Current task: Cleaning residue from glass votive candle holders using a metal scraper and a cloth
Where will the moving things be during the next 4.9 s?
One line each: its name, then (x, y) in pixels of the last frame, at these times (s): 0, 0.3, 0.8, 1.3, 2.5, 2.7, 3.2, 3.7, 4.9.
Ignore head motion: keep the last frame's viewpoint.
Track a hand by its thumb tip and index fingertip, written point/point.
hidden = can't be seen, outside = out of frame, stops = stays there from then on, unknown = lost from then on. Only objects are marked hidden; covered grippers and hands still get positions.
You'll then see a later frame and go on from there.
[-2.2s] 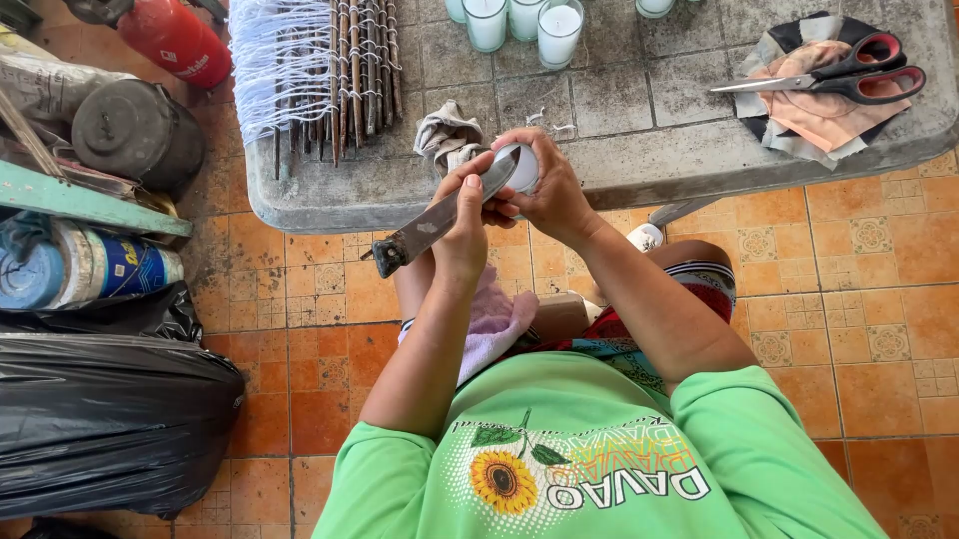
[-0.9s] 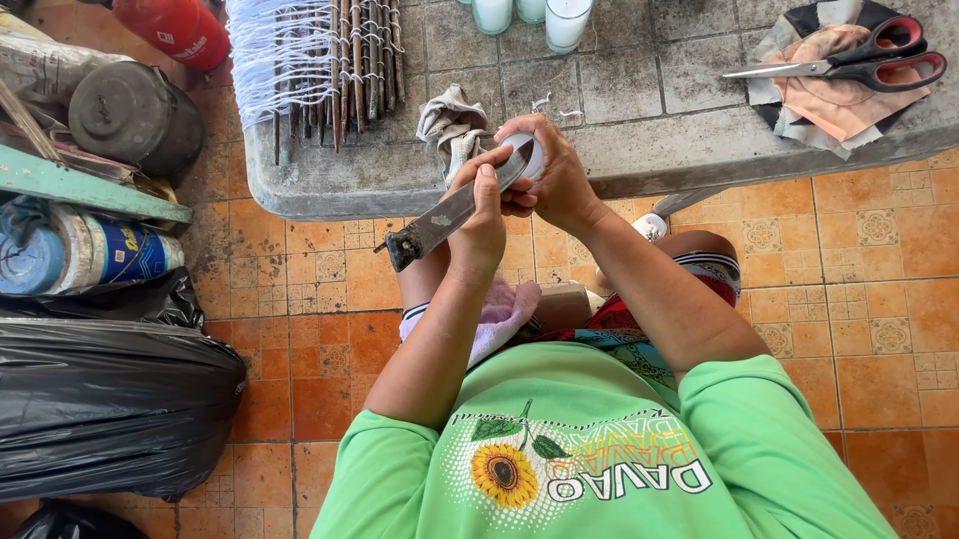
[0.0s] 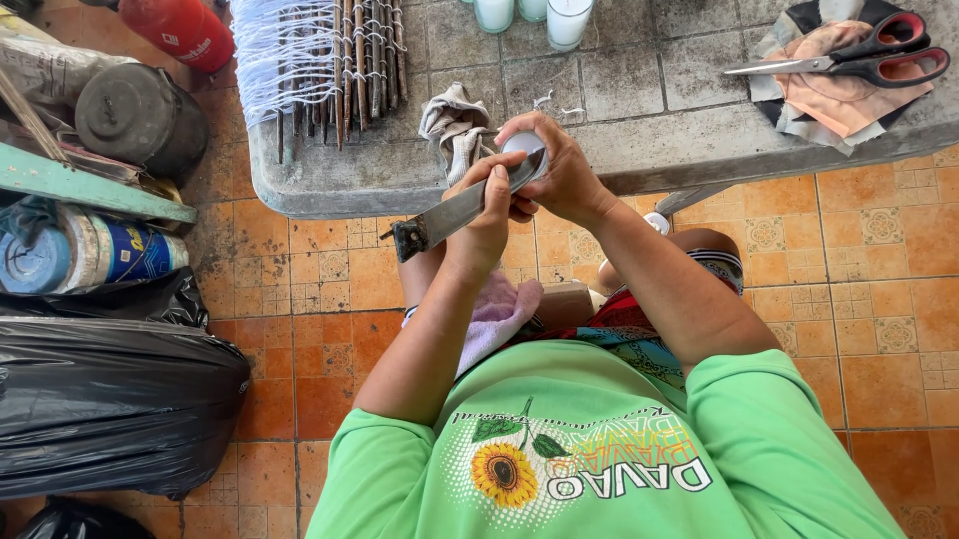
metal knife blade scraper: (468, 204) (464, 198) (422, 166) (420, 171) (455, 176) (475, 144) (345, 186) (380, 236) (386, 230)
glass votive holder with white candle: (524, 156) (526, 158) (585, 115) (596, 111) (583, 119) (609, 90) (496, 144) (457, 167) (457, 177)
left hand: (495, 168)/(518, 155) (500, 169)/(523, 162) (453, 132)/(471, 111) (449, 136)/(459, 110) (507, 141)/(512, 126) (515, 119)/(517, 101) (380, 147)/(385, 135) (401, 200)/(414, 190) (404, 201)/(428, 199)
right hand: (492, 184)/(504, 139) (495, 191)/(501, 147) (564, 149)/(576, 73) (587, 102)/(567, 100) (587, 155)/(561, 83) (607, 115)/(587, 67) (501, 177)/(468, 130) (478, 181)/(436, 161) (481, 184)/(437, 166)

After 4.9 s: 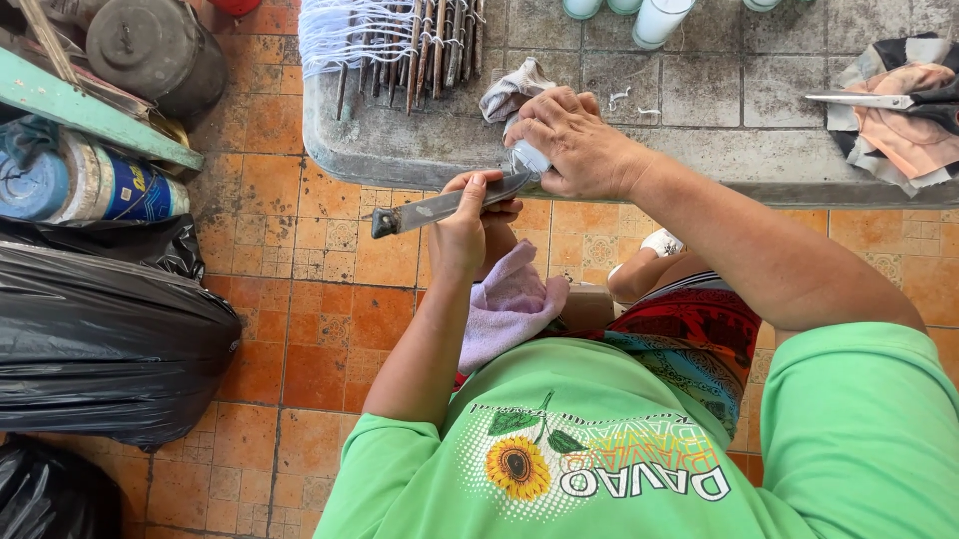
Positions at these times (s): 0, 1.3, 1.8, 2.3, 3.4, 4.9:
metal knife blade scraper: (453, 202) (551, 153) (553, 147) (467, 153) (510, 195) (461, 173)
glass votive holder with white candle: (529, 159) (672, 115) (668, 120) (678, 118) (637, 143) (543, 132)
left hand: (477, 176)/(500, 177) (616, 128)/(626, 128) (611, 126)/(621, 129) (510, 129)/(516, 126) (569, 164)/(580, 164) (494, 134)/(514, 118)
right hand: (552, 170)/(512, 144) (659, 147)/(665, 69) (658, 142)/(652, 83) (651, 144)/(679, 76) (616, 163)/(615, 111) (510, 164)/(528, 104)

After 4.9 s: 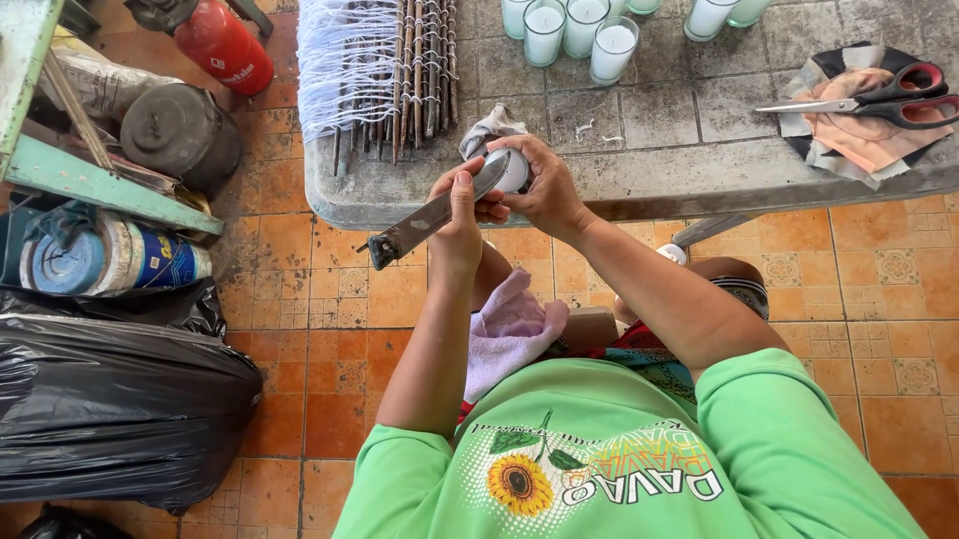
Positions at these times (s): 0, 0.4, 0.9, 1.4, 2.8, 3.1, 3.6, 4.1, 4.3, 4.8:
metal knife blade scraper: (437, 213) (438, 211) (424, 208) (439, 232) (434, 234) (480, 285) (451, 258) (440, 236) (444, 248) (438, 237)
glass votive holder with white candle: (508, 169) (508, 171) (511, 165) (529, 172) (516, 196) stops
left hand: (461, 176)/(479, 161) (461, 176)/(483, 163) (441, 176)/(464, 166) (471, 207)/(459, 180) (463, 213)/(478, 213) (490, 259)/(499, 242) (483, 227)/(485, 213) (479, 215)/(487, 215) stops
right hand: (482, 200)/(492, 147) (482, 197)/(491, 149) (489, 192)/(497, 134) (513, 212)/(521, 156) (535, 212)/(486, 195) (537, 207)/(482, 187) (536, 208)/(477, 181) stops

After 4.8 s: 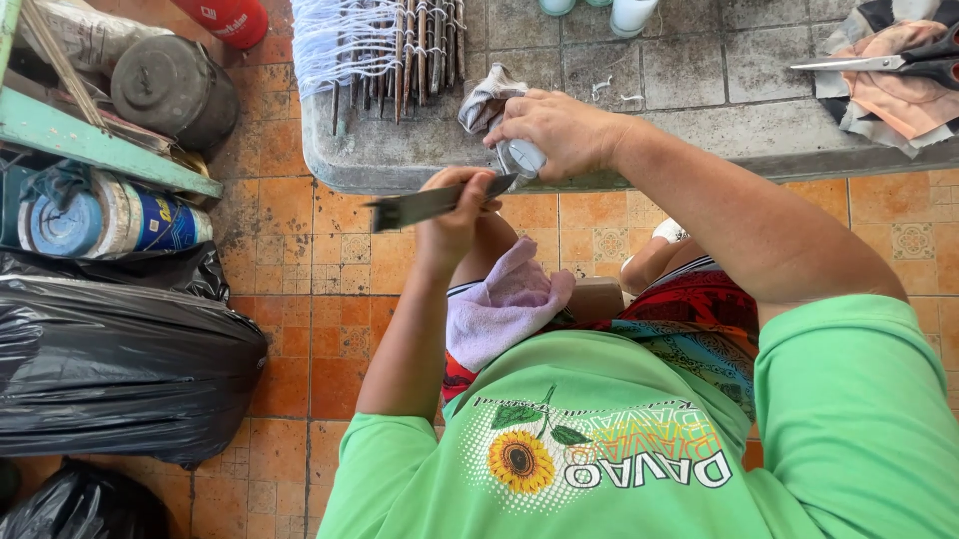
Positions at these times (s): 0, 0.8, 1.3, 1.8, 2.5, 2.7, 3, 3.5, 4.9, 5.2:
metal knife blade scraper: (441, 201) (575, 269) (592, 261) (525, 216) (555, 250) (554, 258) (563, 257) (567, 254) (583, 275) (589, 272)
glass votive holder with white candle: (521, 157) (631, 189) (652, 195) (660, 201) (702, 211) (700, 215) (696, 215) (690, 213) (674, 218) (673, 218)
left hand: (485, 179)/(492, 179) (612, 231)/(630, 225) (629, 225)/(649, 222) (572, 182)/(578, 167) (599, 223)/(627, 223) (610, 225)/(631, 224) (619, 224)/(632, 227) (621, 215)/(638, 218) (658, 246)/(662, 234) (666, 249)/(670, 240)
right hand: (538, 174)/(485, 144) (665, 139)/(594, 149) (688, 148)/(618, 154) (658, 222)/(651, 139) (684, 200)/(678, 182) (692, 190)/(675, 188) (699, 193)/(669, 189) (685, 191)/(663, 186) (674, 230)/(636, 166) (676, 229)/(636, 166)

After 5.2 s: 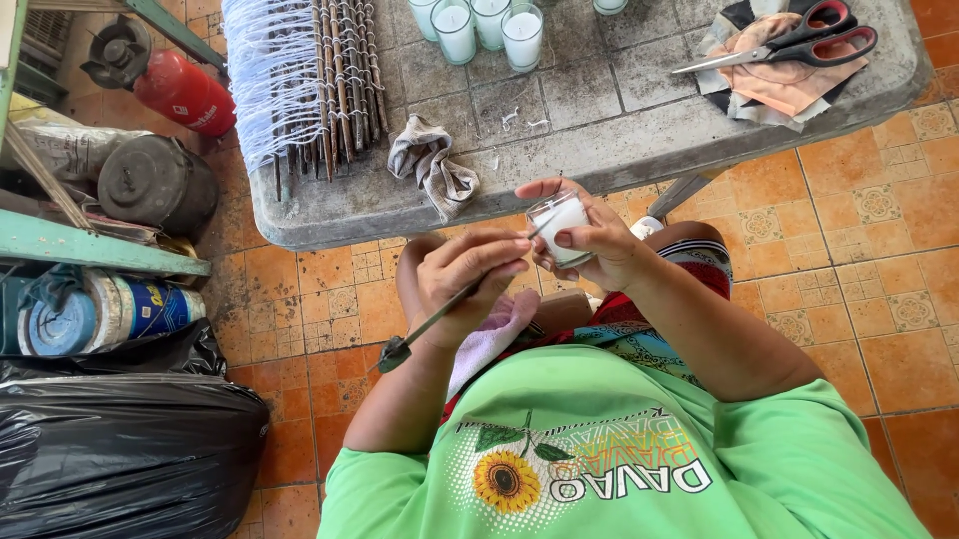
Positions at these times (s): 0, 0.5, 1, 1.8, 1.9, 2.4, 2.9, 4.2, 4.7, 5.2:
metal knife blade scraper: (462, 292) (380, 269) (364, 241) (391, 290) (392, 290) (395, 265) (327, 274) (369, 295) (345, 285) (394, 304)
glass votive holder with white candle: (563, 229) (556, 236) (507, 213) (471, 214) (472, 215) (469, 209) (459, 279) (473, 246) (491, 220) (493, 215)
left hand: (524, 260)/(527, 252) (418, 217)/(428, 210) (382, 207)/(389, 201) (433, 246)/(432, 234) (436, 246)/(433, 234) (415, 229)/(408, 218) (344, 237)/(361, 228) (393, 245)/(407, 243) (328, 270)/(399, 242) (445, 259)/(441, 239)
right hand: (563, 239)/(526, 189) (561, 256)/(504, 189) (492, 231)/(480, 189) (461, 223)/(448, 189) (459, 222)/(447, 190) (454, 232)/(443, 189) (439, 313)/(429, 267) (481, 267)/(444, 226) (478, 237)/(476, 194) (477, 222)/(487, 186)

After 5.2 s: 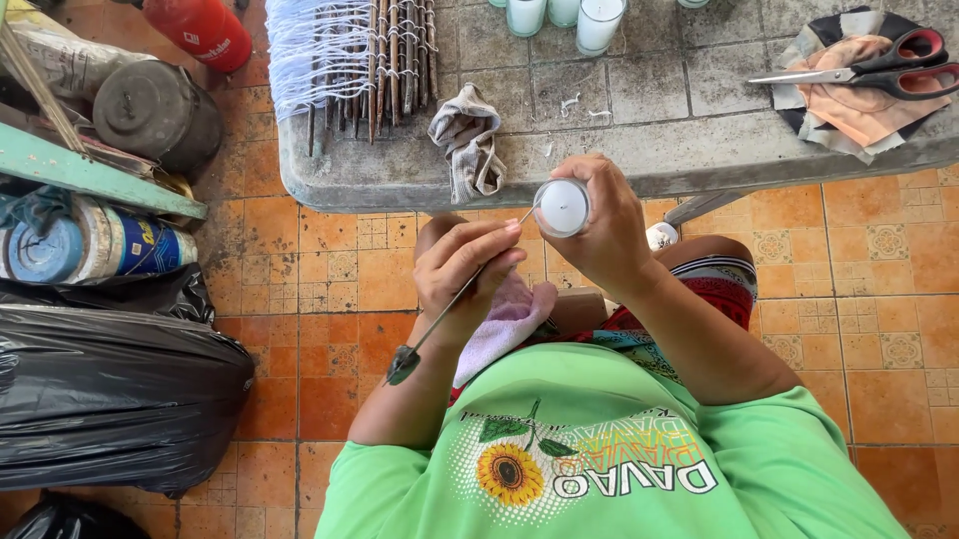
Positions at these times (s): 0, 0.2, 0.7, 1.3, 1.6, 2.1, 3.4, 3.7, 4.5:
metal knife blade scraper: (463, 292) (475, 285) (479, 282) (427, 249) (447, 264) (375, 237) (320, 220) (352, 228) (403, 233)
glass votive holder with white candle: (562, 208) (561, 210) (558, 214) (592, 193) (521, 145) (466, 164) (469, 164) (464, 166) (474, 178)
left hand: (524, 252)/(524, 230) (535, 245)/(534, 226) (537, 250)/(540, 232) (475, 229)/(480, 219) (479, 214)/(480, 202) (417, 191)/(418, 179) (337, 183)/(356, 173) (390, 182)/(392, 173) (434, 201)/(442, 197)
right hand: (541, 212)/(563, 176) (541, 213)/(562, 180) (535, 224)/(555, 185) (554, 221)/(572, 173) (495, 160)/(499, 117) (455, 195)/(447, 149) (457, 199)/(450, 152) (457, 199)/(447, 155) (497, 181)/(466, 182)

